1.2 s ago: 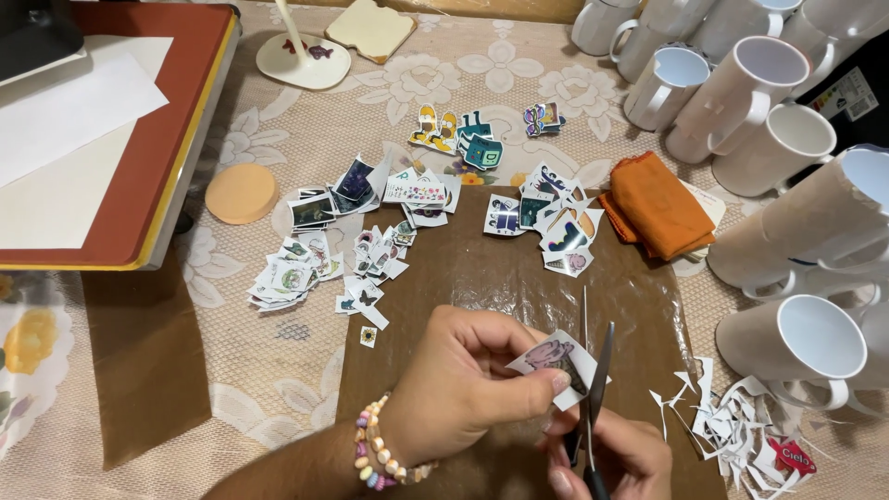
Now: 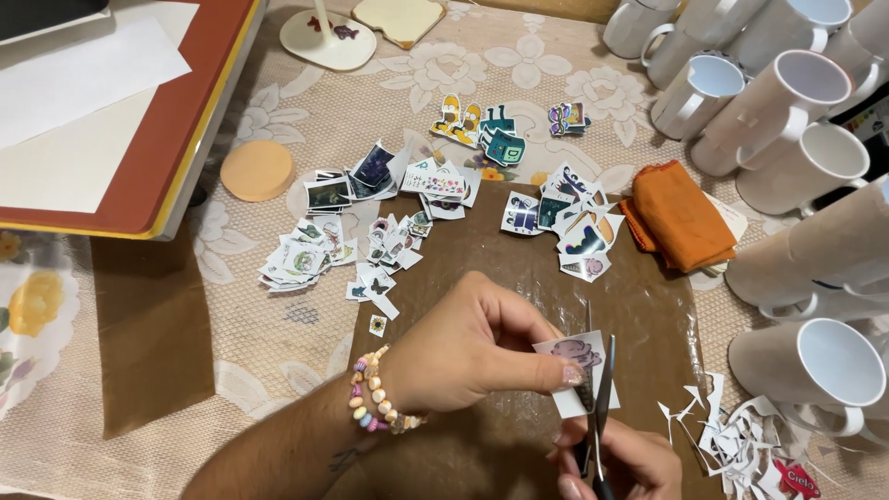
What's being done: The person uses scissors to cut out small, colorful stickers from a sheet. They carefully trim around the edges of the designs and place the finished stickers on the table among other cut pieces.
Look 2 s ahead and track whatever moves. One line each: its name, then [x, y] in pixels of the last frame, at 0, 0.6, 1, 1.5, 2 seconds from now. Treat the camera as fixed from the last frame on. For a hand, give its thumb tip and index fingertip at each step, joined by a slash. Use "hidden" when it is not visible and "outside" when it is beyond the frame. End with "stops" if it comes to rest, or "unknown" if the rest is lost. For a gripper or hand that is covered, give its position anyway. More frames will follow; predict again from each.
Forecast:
left hand: [580, 378]/[568, 381] [580, 386]/[562, 388] [585, 391]/[569, 393] [585, 363]/[585, 360] [586, 371]/[586, 367]

